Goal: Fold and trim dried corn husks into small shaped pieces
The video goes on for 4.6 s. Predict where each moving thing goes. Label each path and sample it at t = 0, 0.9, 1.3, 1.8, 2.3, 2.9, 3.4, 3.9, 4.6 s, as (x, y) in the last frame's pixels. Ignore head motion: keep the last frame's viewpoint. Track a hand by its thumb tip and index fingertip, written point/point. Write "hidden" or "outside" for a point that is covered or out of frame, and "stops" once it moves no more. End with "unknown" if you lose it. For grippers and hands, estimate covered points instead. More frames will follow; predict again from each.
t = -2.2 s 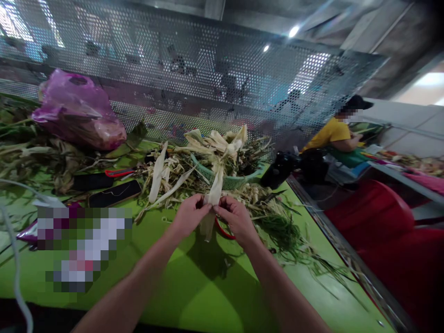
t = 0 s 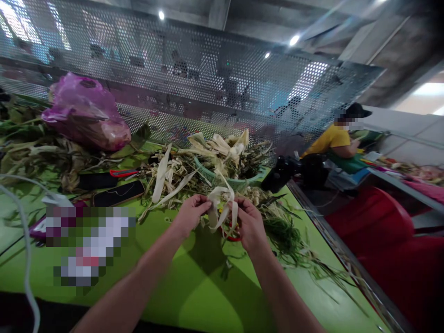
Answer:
pale dried corn husk piece: (221, 200) (219, 206) (202, 214) (141, 183) (185, 192) stops
narrow dried corn husk strip: (176, 190) (176, 190) (176, 190) (178, 185) (209, 182) (203, 180) (203, 178) (196, 178) (194, 185)
left hand: (213, 203)/(213, 204) (220, 214)/(224, 206) (203, 190)/(208, 198) (156, 169)/(154, 175) (196, 194)/(195, 191) (200, 198)/(197, 195) (201, 196)/(199, 195) (204, 198)/(200, 196) (198, 194)/(195, 193)
right hand: (230, 203)/(232, 203) (216, 211)/(224, 207) (205, 212)/(212, 214) (176, 192)/(175, 187) (207, 190)/(210, 184) (207, 194)/(212, 192) (205, 198)/(205, 200) (203, 198)/(205, 198) (202, 198)/(205, 194)

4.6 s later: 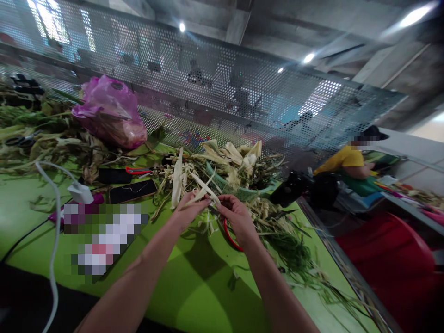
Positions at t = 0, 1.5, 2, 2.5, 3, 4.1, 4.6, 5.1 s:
pale dried corn husk piece: (199, 195) (176, 182) (191, 187) (205, 194) (190, 186) (165, 181) (153, 182) (171, 180)
narrow dried corn husk strip: (207, 190) (260, 207) (231, 189) (222, 199) (210, 200) hidden hidden hidden
long wide dried corn husk: (178, 178) (178, 178) (178, 178) (178, 178) (178, 178) (178, 178) (168, 168) (185, 170)
left hand: (211, 199)/(208, 197) (190, 184)/(189, 181) (210, 194)/(203, 191) (223, 204)/(218, 198) (210, 193)/(203, 181) (178, 175)/(176, 174) (167, 177)/(164, 175) (188, 180)/(187, 180)
right hand: (217, 203)/(218, 199) (275, 220)/(273, 219) (235, 199)/(235, 198) (220, 209)/(221, 209) (216, 215)/(216, 217) (240, 199)/(240, 191) (175, 189)/(181, 191) (196, 189)/(197, 195)

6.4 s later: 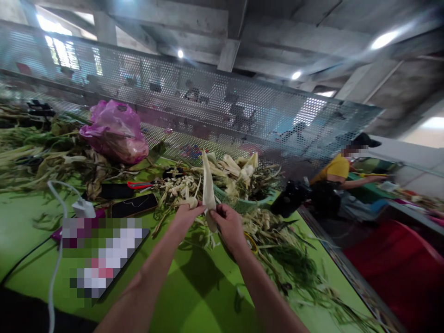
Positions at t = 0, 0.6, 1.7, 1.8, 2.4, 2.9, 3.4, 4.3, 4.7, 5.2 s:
long wide dried corn husk: (208, 189) (212, 187) (209, 189) (209, 190) (209, 192) (211, 189) (211, 191) (212, 206) (233, 201) (197, 196)
right hand: (211, 211)/(211, 213) (210, 212)/(211, 211) (210, 213)/(210, 211) (210, 213)/(210, 210) (211, 211)/(209, 210) (211, 212)/(211, 212) (211, 214)/(209, 212) (223, 212)/(221, 212) unknown

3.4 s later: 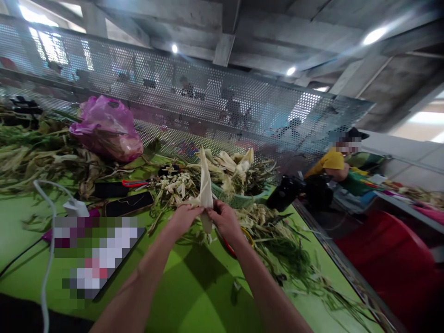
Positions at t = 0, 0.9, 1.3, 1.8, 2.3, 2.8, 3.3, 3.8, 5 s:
long wide dried corn husk: (205, 187) (207, 200) (227, 196) (190, 189) (219, 192) (218, 205) (217, 213) (222, 210) (229, 208)
right hand: (206, 210)/(205, 208) (218, 207)/(216, 208) unknown

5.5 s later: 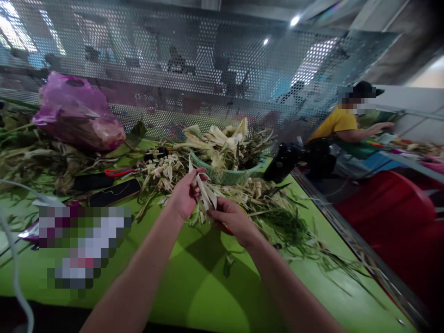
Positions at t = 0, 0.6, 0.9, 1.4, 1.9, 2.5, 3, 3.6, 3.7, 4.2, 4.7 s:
long wide dried corn husk: (205, 191) (207, 191) (203, 195) (228, 174) (208, 177) (199, 195) (222, 193) (221, 198) (221, 199) (197, 200) (194, 202)
left hand: (198, 170)/(204, 170) (204, 175)/(208, 173) (204, 176)/(208, 172) (189, 165)/(191, 173) (220, 180)/(224, 193) (209, 173)/(212, 183) (223, 198)/(227, 196) (230, 199)/(228, 205) (230, 194)/(227, 203) (195, 168)/(195, 172) (188, 166)/(192, 167)
right hand: (207, 211)/(207, 209) (207, 207)/(206, 205) (203, 215)/(206, 215) (229, 191)/(223, 193) (208, 208)/(211, 219) (203, 230)/(209, 241) (224, 197)/(222, 186) (231, 192)/(234, 194) (235, 189)/(236, 190) (208, 205)/(201, 204) (206, 209)/(207, 213)

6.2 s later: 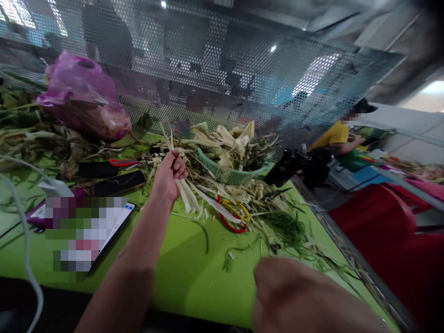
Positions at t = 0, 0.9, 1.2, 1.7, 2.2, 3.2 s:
long wide dried corn husk: (182, 184) (175, 183) (173, 183) (178, 187) (210, 178) (219, 192)
left hand: (175, 151)/(178, 155) (167, 148)/(170, 152) (164, 147)/(167, 152) (179, 152)/(182, 158) (218, 173)/(216, 181) (234, 186)/(233, 193)
right hand: (241, 295)/(225, 284) (213, 199)/(204, 200) (203, 210)/(198, 211) (212, 195)/(213, 195) (223, 185)/(223, 183) (233, 185)/(232, 185)

